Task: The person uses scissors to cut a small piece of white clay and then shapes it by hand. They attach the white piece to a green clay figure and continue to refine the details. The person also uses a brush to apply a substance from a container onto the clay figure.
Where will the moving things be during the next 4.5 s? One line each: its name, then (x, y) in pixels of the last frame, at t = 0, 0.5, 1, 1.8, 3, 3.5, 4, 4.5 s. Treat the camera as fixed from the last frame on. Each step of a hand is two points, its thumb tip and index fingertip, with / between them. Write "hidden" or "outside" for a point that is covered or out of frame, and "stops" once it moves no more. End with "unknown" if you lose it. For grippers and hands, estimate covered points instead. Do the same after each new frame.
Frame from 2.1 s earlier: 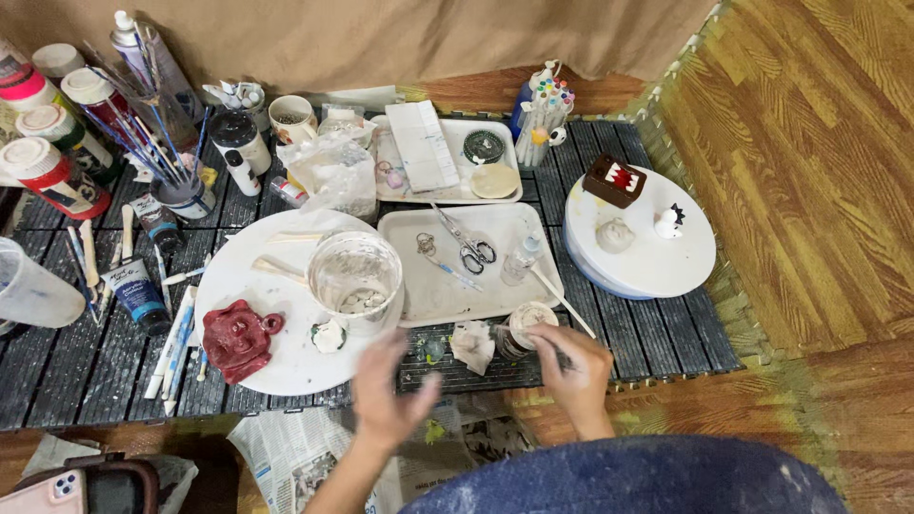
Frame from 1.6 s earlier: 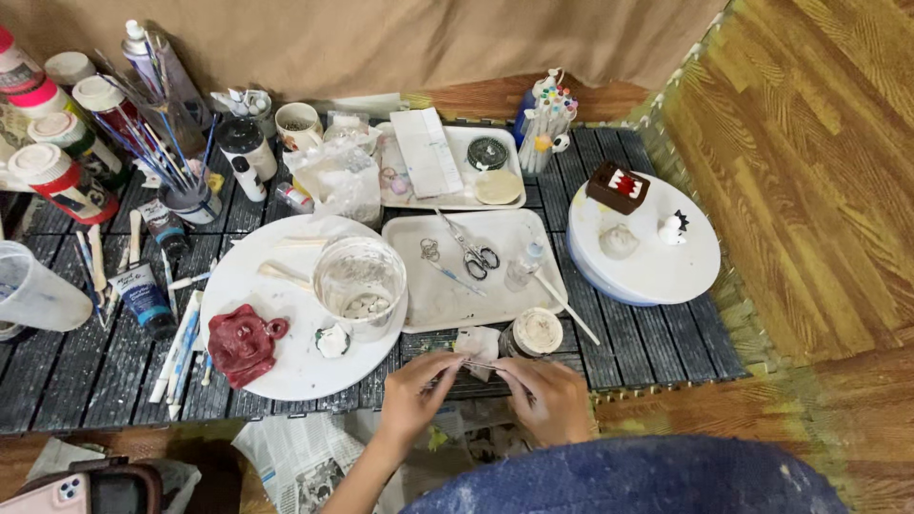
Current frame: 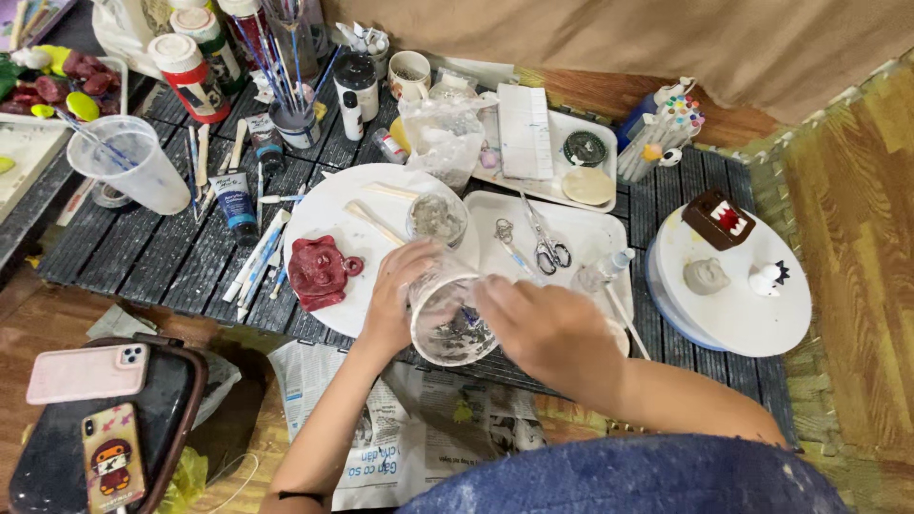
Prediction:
clay-smeared clear plastic cup: (451, 311) (445, 290) (446, 285) (424, 310) (446, 297) (450, 294) (448, 291) (410, 284)
thin sculpting tool: hidden hidden hidden (538, 388) hidden hidden (473, 272) (508, 380)
left hand: (458, 309)/(432, 260) (460, 301)/(432, 253) (440, 280)/(434, 254) (439, 304)/(392, 268) (440, 292)/(431, 266) (448, 294)/(437, 262) (450, 297)/(426, 250) (444, 297)/(415, 245)
right hand: (507, 322)/(483, 288) (468, 305)/(463, 294) (461, 309)/(456, 297) (542, 401)/(541, 389) (472, 319)/(472, 317) (484, 312)/(483, 313) (509, 301)/(496, 274) (534, 373)/(527, 374)

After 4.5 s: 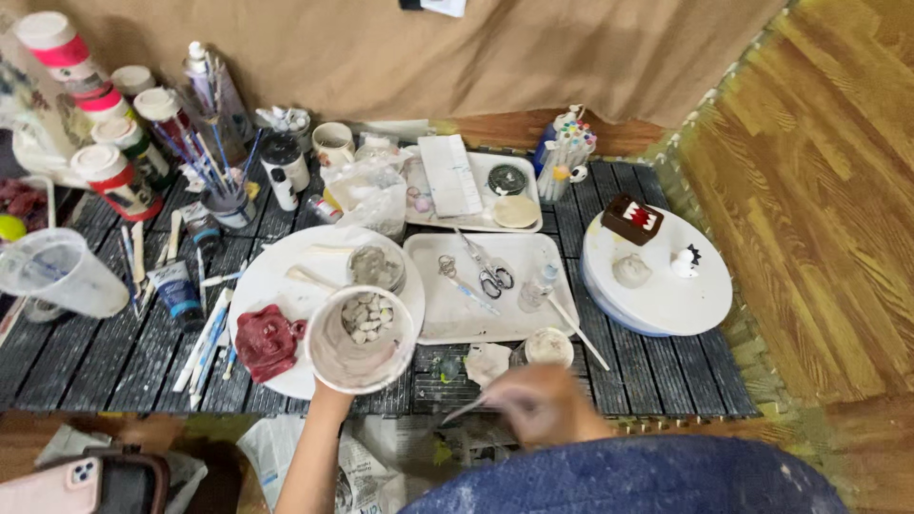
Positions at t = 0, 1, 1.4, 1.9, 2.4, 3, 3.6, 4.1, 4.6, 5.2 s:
clay-smeared clear plastic cup: (360, 337) (370, 349) (365, 349) (344, 352) (238, 377) (352, 310) stops
green and white clay figure: hidden hidden hidden hidden (346, 352) (434, 312) (408, 337) (402, 360) (425, 369) (376, 387)
thin sculpting tool: (468, 408) hidden hidden (500, 317) (498, 313) (496, 309) (477, 374) (482, 382) (497, 343) (456, 333)
left hand: (397, 342)/(357, 299) (372, 339)/(348, 327) (380, 359)/(333, 325) (360, 338)/(317, 303) (302, 394)/(236, 360) (387, 342)/(314, 307) (399, 349)/(396, 343) (385, 366)/(381, 356) (393, 462)/(397, 448) (401, 410)/(380, 353)
right hand: (491, 396)/(485, 399) (389, 372)/(378, 360) (402, 358)/(388, 339) (515, 329)/(520, 319) (351, 375)/(363, 333) (444, 327)/(470, 320) (407, 356)/(452, 344) (402, 383)/(449, 361) (440, 387)/(469, 364) (431, 377)/(456, 361)

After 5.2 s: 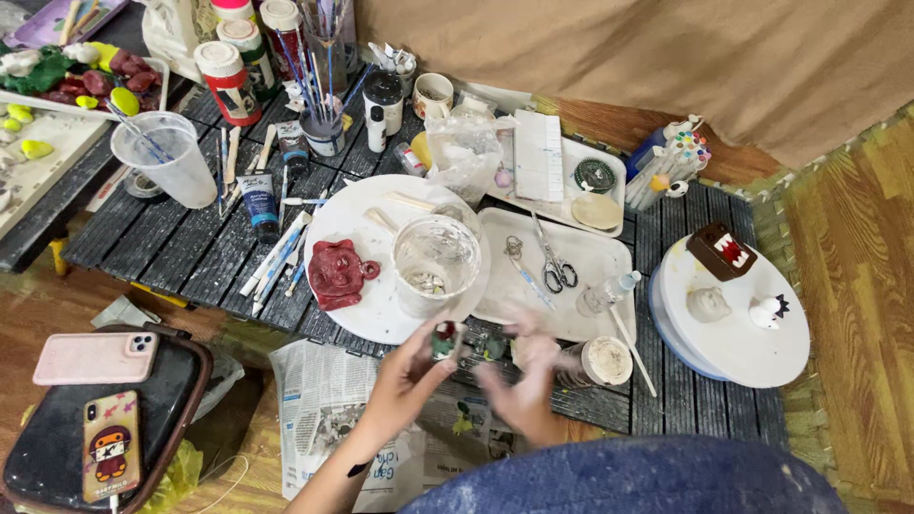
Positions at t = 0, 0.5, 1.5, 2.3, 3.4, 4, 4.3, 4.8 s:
green and white clay figure: (446, 340) (424, 332) (403, 330) (380, 345) (394, 321) stops
thin sculpting tool: (530, 312) (499, 296) (497, 288) (497, 288) (497, 288) hidden hidden hidden
small piece of white clay: hidden hidden (462, 338) (490, 329) (467, 336) (465, 234) (468, 233) (441, 235)
left hand: (456, 368)/(449, 309) (426, 348)/(429, 309) (410, 344)/(408, 310) (405, 329)/(402, 314) (454, 340)/(458, 326) (439, 240)/(436, 228) (433, 238)/(430, 229) (421, 231)/(420, 218)
right hand: (491, 347)/(519, 339) (492, 328)/(500, 305) (460, 331)/(456, 327) (491, 307)/(487, 304) (472, 338)/(471, 330) (469, 240)/(469, 232) (477, 238)/(487, 240) (450, 242)/(458, 230)

